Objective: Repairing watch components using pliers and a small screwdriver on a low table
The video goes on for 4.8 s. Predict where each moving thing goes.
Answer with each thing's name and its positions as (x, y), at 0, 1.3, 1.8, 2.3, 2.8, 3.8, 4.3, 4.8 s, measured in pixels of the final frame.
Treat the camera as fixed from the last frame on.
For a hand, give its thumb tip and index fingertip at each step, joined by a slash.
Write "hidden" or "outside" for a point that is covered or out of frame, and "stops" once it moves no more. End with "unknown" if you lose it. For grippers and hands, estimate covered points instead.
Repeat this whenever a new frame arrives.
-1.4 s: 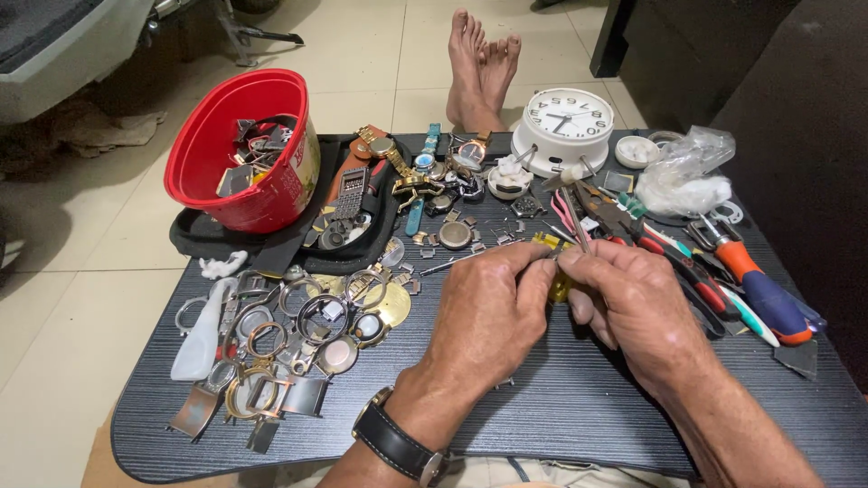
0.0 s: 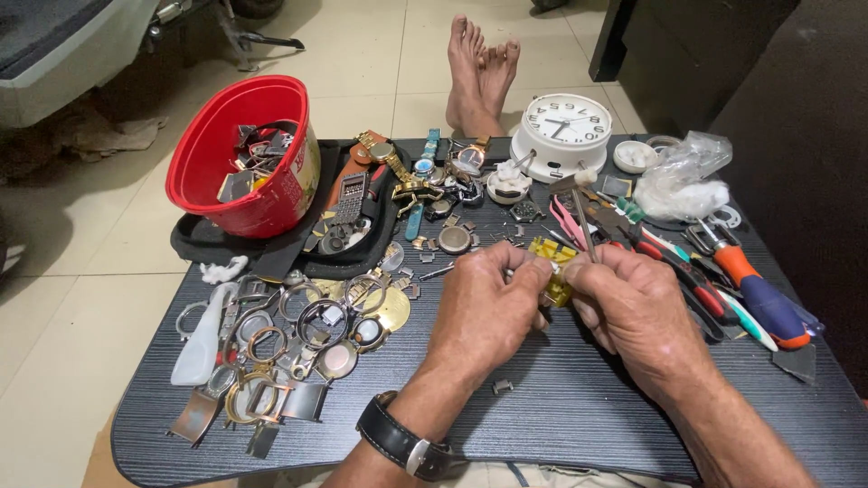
small watchmaker's hammer: (587, 241) (594, 245) (594, 245) (593, 244) (605, 237) (586, 241) stops
small metal watch link: (556, 268) (552, 266) (551, 266) (550, 266) (535, 247) (547, 262) (540, 259) (539, 258)
left hand: (543, 267)/(544, 286) (537, 277)/(540, 269) (545, 281)/(546, 276) (542, 279)/(548, 270) (526, 257)/(527, 253) (532, 272)/(537, 268) (528, 270)/(527, 267) (528, 269)/(527, 267)
right hand: (574, 270)/(574, 286) (568, 283)/(561, 268) (566, 282)/(558, 264) (563, 283)/(556, 264) (576, 268)/(571, 248) (563, 272)/(552, 256) (557, 266)/(546, 266) (558, 273)/(548, 259)

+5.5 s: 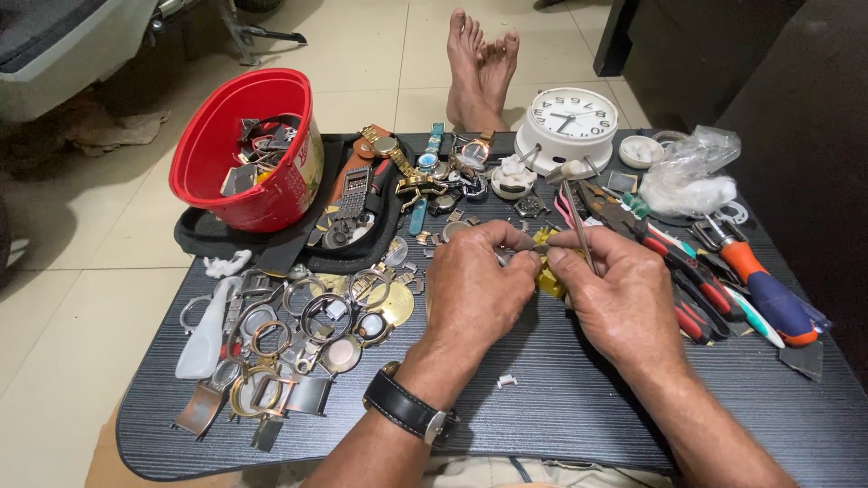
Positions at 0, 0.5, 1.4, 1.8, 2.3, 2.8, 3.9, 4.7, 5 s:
thin metal pin punch: hidden hidden (488, 252) (490, 240) (500, 237) (509, 226) (506, 227) (501, 226) (497, 226)
left hand: (524, 263)/(534, 256) (521, 262)/(532, 253) (518, 241)/(520, 239) (506, 246)/(502, 215) (525, 239)/(518, 239) (521, 233)/(527, 232) (516, 227)/(525, 245) (513, 227)/(521, 240) (505, 227)/(515, 237)
right hand: (557, 256)/(552, 240) (551, 261)/(546, 250) (545, 260)/(545, 253) (547, 262)/(548, 258) (548, 260)/(551, 256) (551, 264)/(550, 255) (557, 265)/(558, 256) stops

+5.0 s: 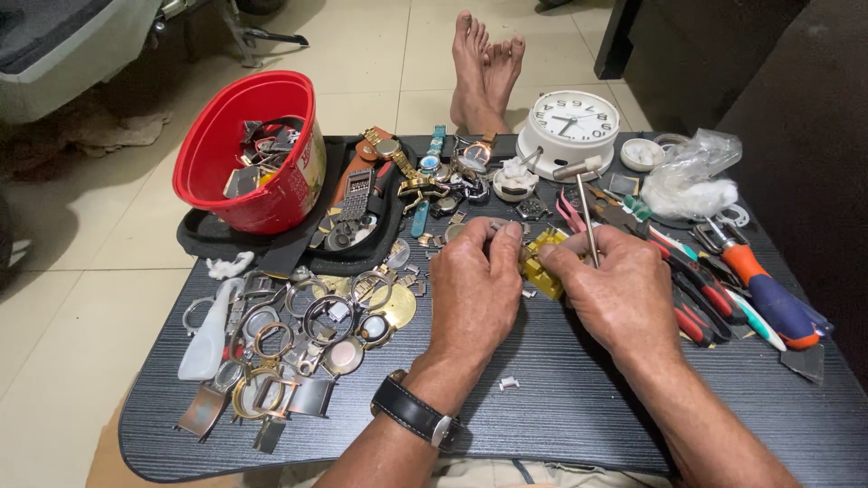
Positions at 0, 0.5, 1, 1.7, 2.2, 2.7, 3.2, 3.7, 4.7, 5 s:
small watchmaker's hammer: (590, 232) (591, 232) (588, 264) (586, 261) (609, 238) (614, 239) (611, 240) (612, 242) (609, 233) (613, 230)
yellow watch band holder block: (542, 263) (546, 260) (567, 258) stops
thin metal pin punch: (498, 226) (497, 225) (494, 226) (513, 238) (514, 233) (516, 219) (513, 221) (514, 222) (548, 221) (551, 222)
left hand: (506, 227)/(516, 238) (506, 226)/(518, 236) (505, 232)/(505, 239) (517, 251)/(510, 272) (525, 245)/(514, 248) (534, 229)/(531, 222) (532, 231)/(529, 228) (532, 230)/(527, 230) (554, 234)/(549, 235) (553, 236)/(548, 241)
right hand: (547, 259)/(555, 262) (554, 255)/(560, 253) (604, 296)/(599, 296) (605, 292)/(610, 290) (616, 268)/(618, 259) (614, 266)/(603, 282) (613, 268)/(601, 279) (612, 266)/(602, 279) (618, 268)/(625, 239) (638, 274)/(614, 265)

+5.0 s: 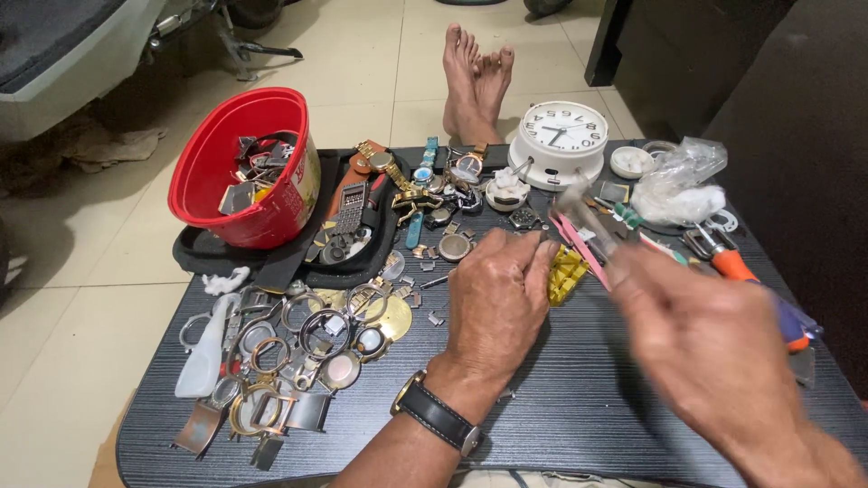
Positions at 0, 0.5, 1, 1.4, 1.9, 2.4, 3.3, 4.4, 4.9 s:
small watchmaker's hammer: (605, 243) (610, 241) (650, 204) (645, 206) (653, 201) (585, 258) (593, 249) (548, 244) (540, 245)
thin metal pin punch: (544, 236) (549, 237) (547, 239) (551, 238) (547, 241) (544, 244) (476, 228) (476, 221) (487, 221)
left hand: (547, 250)/(541, 254) (549, 253)/(547, 252) (547, 252)/(546, 249) (552, 255)/(550, 247) (546, 258)/(548, 252) (547, 259)/(544, 251) (498, 236)/(492, 236) (488, 227)/(495, 241) (504, 232)/(510, 252)
right hand: (631, 286)/(607, 278) (636, 271)/(627, 278) (666, 244)/(665, 221) (674, 246)/(666, 230) (668, 243)/(668, 225) (575, 280)/(588, 261) (570, 280)/(593, 260) (521, 273)/(523, 264) (524, 274)/(509, 278)

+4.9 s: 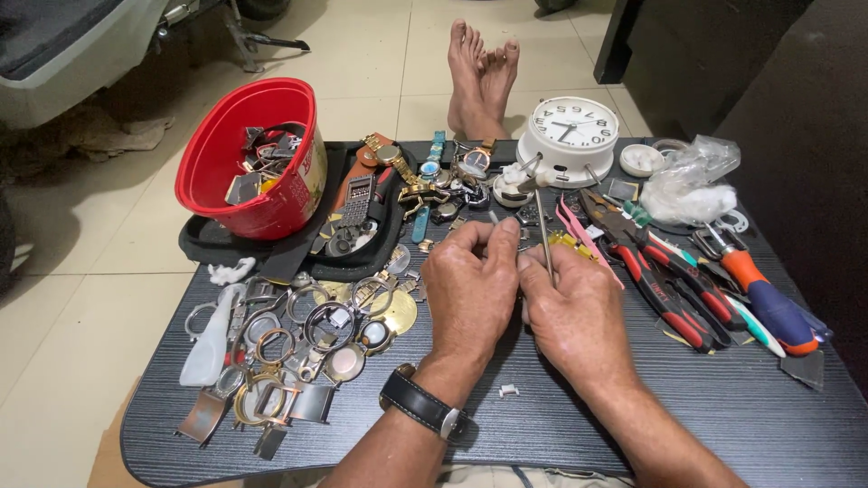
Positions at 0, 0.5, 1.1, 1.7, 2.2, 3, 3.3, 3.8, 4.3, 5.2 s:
small watchmaker's hammer: (545, 241) (544, 242) (540, 292) (468, 281) (477, 272) (514, 273) (533, 275) (536, 275) (537, 272) (527, 282)
thin metal pin punch: (492, 217) (462, 211) (443, 237) (411, 257) (398, 257) hidden hidden hidden hidden hidden
left hand: (509, 228)/(515, 248) (468, 213)/(486, 225) (425, 217)/(422, 186) (384, 243)/(377, 213) (368, 240)/(358, 214) (445, 283)/(454, 248) (484, 331)/(484, 304) (491, 329)/(498, 300) (457, 301)/(460, 273) (451, 258)/(437, 222)
right hand: (528, 270)/(513, 274) (521, 267)/(516, 267) (545, 326)/(542, 336) (483, 321)/(452, 310) (471, 312)/(448, 285) (514, 306)/(495, 293) (526, 314)/(512, 298) (525, 314)/(514, 297) (529, 305)/(515, 295) (534, 315)/(533, 292)

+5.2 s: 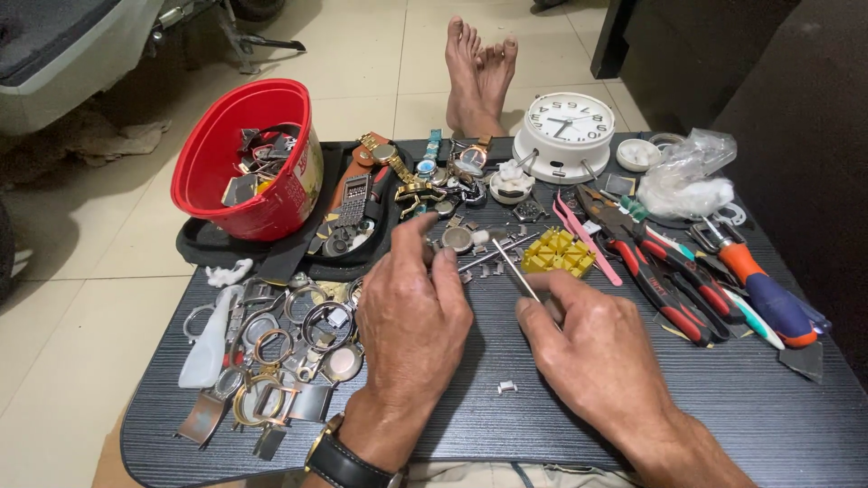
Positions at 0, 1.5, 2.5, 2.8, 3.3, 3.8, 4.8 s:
small watchmaker's hammer: (522, 278) (527, 293) (524, 313) (639, 225) (634, 228) (642, 263) (642, 263)
yellow watch band holder block: (557, 256) (557, 256) (557, 256) (557, 256) (460, 235) hidden hidden
left hand: (444, 255)/(430, 220) (425, 235)/(409, 211) (461, 250)/(456, 220) (499, 249)/(501, 214) (467, 252)/(427, 193) (443, 249)/(445, 220) (457, 252)/(443, 233)
right hand: (530, 310)/(529, 288) (544, 321)/(552, 324) (547, 329)/(558, 334) (663, 241)/(671, 249) (628, 243)/(634, 241) (559, 275)/(560, 271) (568, 272)/(593, 247)

